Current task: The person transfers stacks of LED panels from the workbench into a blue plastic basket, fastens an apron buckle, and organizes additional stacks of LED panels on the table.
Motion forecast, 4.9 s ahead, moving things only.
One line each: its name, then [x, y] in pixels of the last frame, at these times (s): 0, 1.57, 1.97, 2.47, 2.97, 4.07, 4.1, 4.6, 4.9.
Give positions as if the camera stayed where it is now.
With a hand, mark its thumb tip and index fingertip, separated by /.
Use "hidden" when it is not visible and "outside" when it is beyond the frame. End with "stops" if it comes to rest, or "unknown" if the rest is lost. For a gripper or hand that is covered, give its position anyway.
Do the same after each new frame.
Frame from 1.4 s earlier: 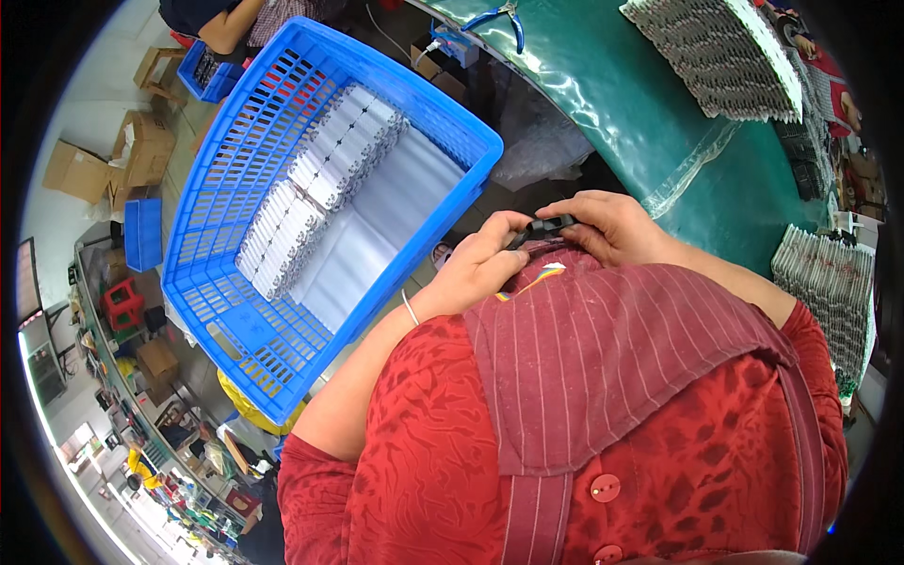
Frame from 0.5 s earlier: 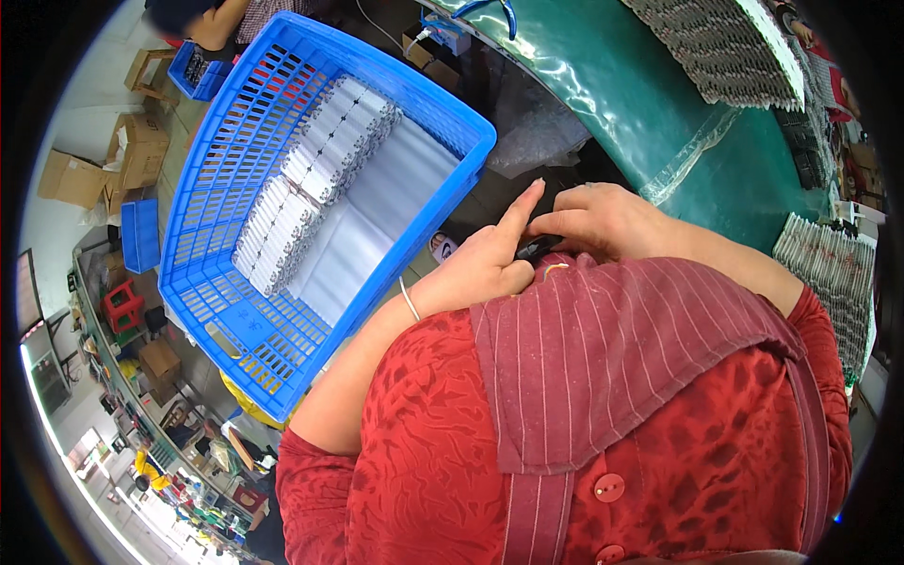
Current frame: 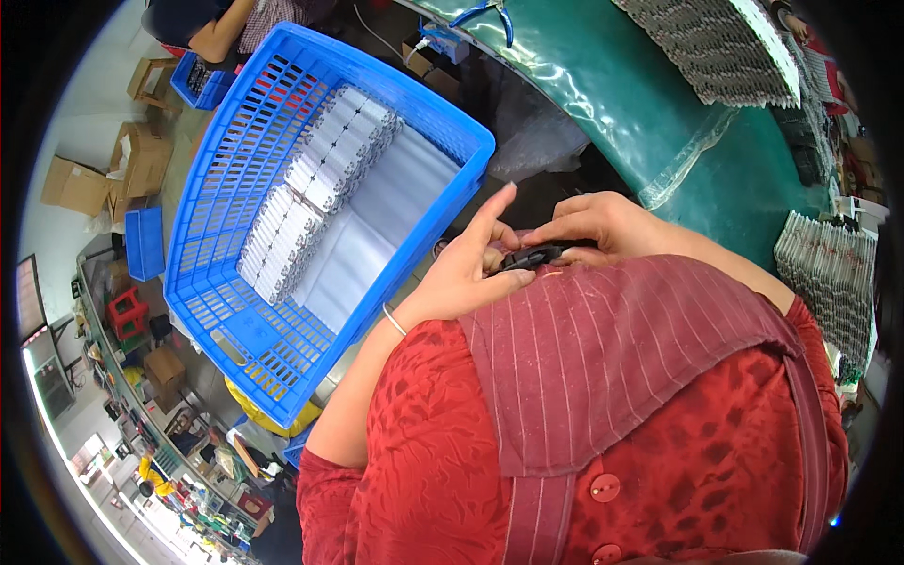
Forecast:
stack of white LED panels: [743, 42] [743, 42] [743, 42] [743, 42] [726, 21] [735, 26] [735, 25] [757, 34] [749, 33]
left hand: [520, 276]/[512, 193] [335, 318]/[347, 304] [366, 287]/[374, 271] outside outside outside outside unknown
right hand: [563, 260]/[532, 240] [626, 345]/[620, 333] [737, 202]/[718, 203] [809, 109]/[773, 111] [795, 76]/[765, 66] [796, 88]/[772, 72] [795, 88]/[772, 72] [809, 101]/[787, 84] [819, 106]/[797, 90]

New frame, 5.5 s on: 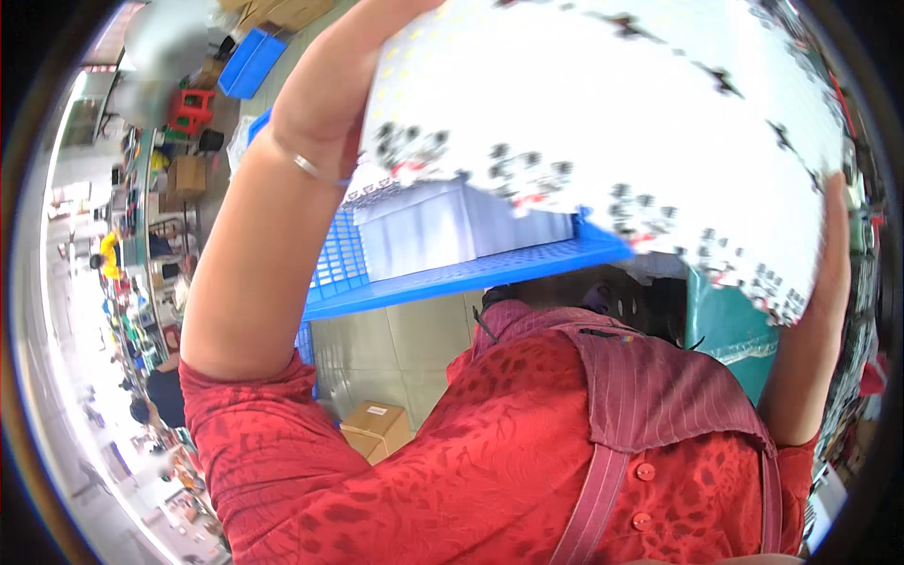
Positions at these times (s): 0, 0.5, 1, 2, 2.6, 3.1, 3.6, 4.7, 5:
stack of white LED panels: [607, 141] [410, 209] [412, 243] [408, 252] [401, 244] [401, 244] [407, 240] [397, 226] [397, 226]
left hand: outside [334, 218]/[354, 210] [352, 241]/[359, 244] [360, 252]/[357, 247] [362, 246]/[342, 236] [361, 243]/[342, 234] [361, 225]/[356, 205] [774, 246]/[776, 238] [824, 193]/[797, 168]
right hand: [832, 178]/[781, 146] [464, 173]/[464, 187] [454, 211]/[455, 226] [435, 209]/[460, 225] [423, 217]/[464, 211] [425, 239]/[461, 230] [491, 229]/[509, 224] [812, 390]/[798, 375] [808, 385]/[789, 365]

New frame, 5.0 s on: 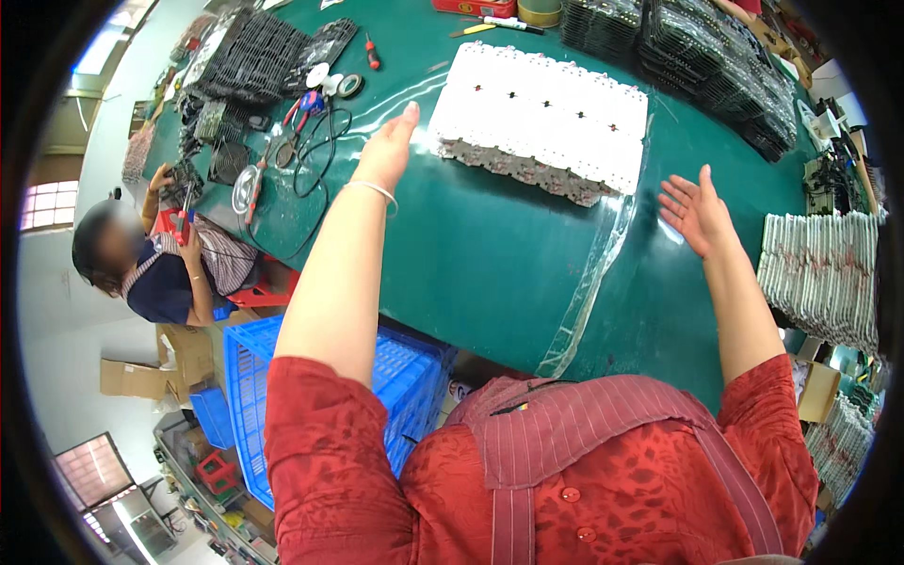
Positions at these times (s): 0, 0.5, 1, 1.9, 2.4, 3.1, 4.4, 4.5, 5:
stack of white LED panels: [541, 120] [542, 124] [541, 154] [537, 229] [294, 400] [351, 425] [378, 404] stops
left hand: [413, 108]/[403, 120] [446, 77]/[464, 104] [447, 120]/[456, 139] [459, 216]/[475, 241] [228, 438]/[245, 407] [347, 457]/[359, 442] [375, 431]/[387, 421] [375, 431]/[386, 421] [384, 432]/[390, 421]
right hand: [703, 167]/[670, 181] [650, 118]/[608, 129] [642, 144]/[608, 161] [648, 191]/[619, 201] [344, 260]/[359, 243] [331, 373]/[356, 358] [366, 360]/[394, 334] stops

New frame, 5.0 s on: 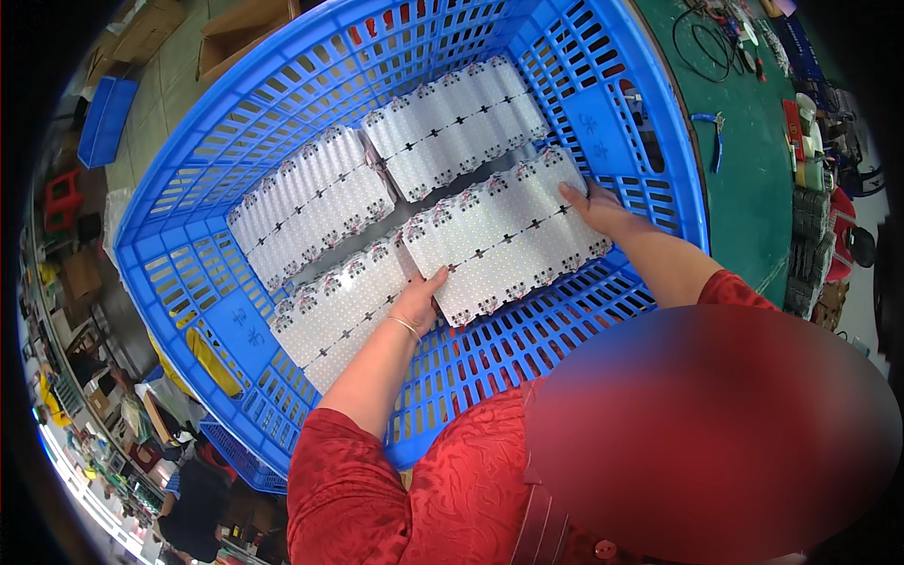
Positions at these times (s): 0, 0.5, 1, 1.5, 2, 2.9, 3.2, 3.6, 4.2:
stack of white LED panels: [506, 237] [504, 240] [502, 235] [505, 233] [504, 235] [642, 282] [642, 282] hidden hidden
left hand: [444, 270]/[445, 259] [458, 280]/[453, 263] [459, 275]/[447, 256] [475, 270]/[451, 259] [482, 284]/[450, 271] [425, 258]/[405, 229] [731, 306]/[736, 262] [728, 347]/[729, 330] [812, 380]/[791, 362]
right hand: [558, 186]/[579, 178] [551, 205]/[583, 185] [561, 216]/[582, 187] [567, 214]/[577, 184] [570, 231]/[583, 219] [713, 347]/[716, 329] [698, 383]/[700, 370] [697, 410]/[696, 400] [745, 457]/[745, 451]

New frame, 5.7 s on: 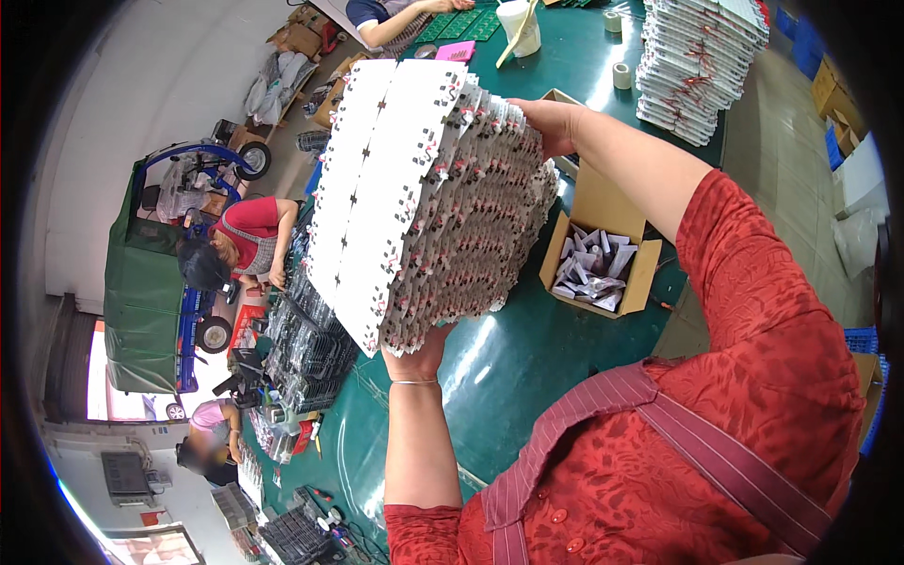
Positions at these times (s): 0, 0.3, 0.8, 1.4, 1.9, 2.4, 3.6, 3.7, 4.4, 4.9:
stack of white LED panels: [388, 198] [366, 210] [383, 383] [499, 413] [504, 405] [507, 398] [398, 390] [395, 386] [373, 373] [369, 379]
stack of white LED panels: [466, 226] [454, 241] [485, 398] [536, 458] [538, 454] [548, 437] [449, 411] [446, 407] [403, 348] [403, 348]
left hand: [373, 303]/[406, 267] [360, 315]/[395, 272] [399, 462]/[394, 433] [465, 480]/[480, 459] [443, 497]/[473, 471] [472, 476]/[497, 460] [395, 442]/[403, 420] [383, 441]/[397, 418] [316, 440]/[348, 416] [343, 434]/[357, 420]
right hand: [488, 100]/[475, 134] [495, 98]/[471, 124] [508, 257]/[476, 270] [558, 352]/[549, 352] [621, 326]/[614, 334] [586, 339]/[585, 339] [465, 332]/[468, 344] [460, 328]/[463, 340] [423, 299]/[434, 311] [378, 328]/[415, 322]

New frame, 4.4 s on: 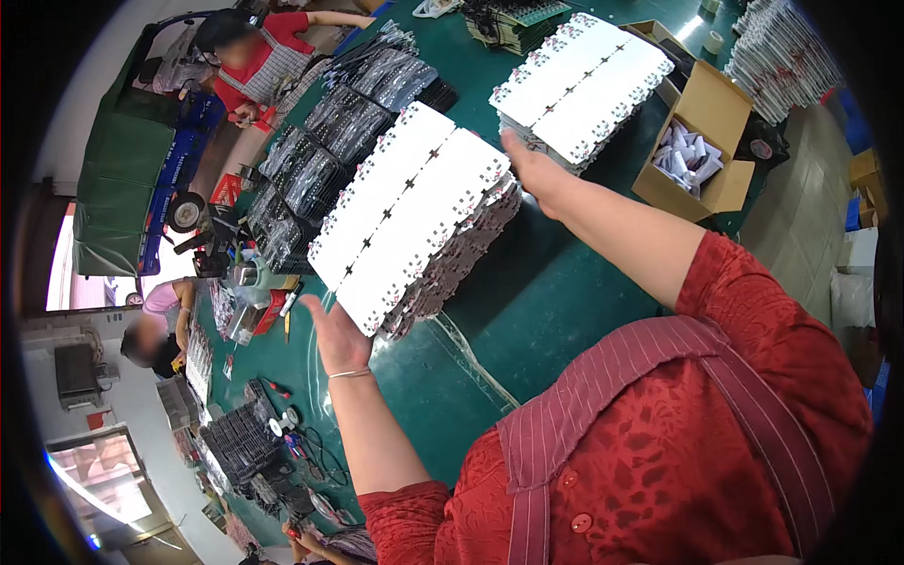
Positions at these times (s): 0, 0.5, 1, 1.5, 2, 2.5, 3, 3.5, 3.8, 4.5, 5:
stack of white LED panels: [407, 215] [400, 219] [390, 225] [421, 270] [459, 359] [521, 376] [574, 344] [577, 336] [578, 343] [593, 382] [577, 361]
single LED panel sheet with wires: hidden hidden hidden hidden hidden hidden [514, 296] [514, 296] [518, 292] [558, 348] [587, 360]
left hand: [305, 296]/[355, 270] [345, 291]/[363, 279] [330, 309]/[348, 288] [348, 372]/[358, 340] [398, 476]/[388, 430] [438, 481]/[442, 432] [508, 413]/[502, 385] [465, 379]/[435, 355] [450, 349]/[460, 326] [380, 415]/[383, 377] [499, 375]/[469, 358]
right hand: [507, 130]/[499, 161] [457, 135]/[480, 161] [457, 143]/[444, 163] [509, 197]/[487, 207] [574, 338]/[534, 269] [643, 348]/[608, 282] [652, 315]/[635, 300] [655, 296]/[648, 288] [680, 280]/[654, 288] [654, 322]/[646, 284] [657, 315]/[647, 289]

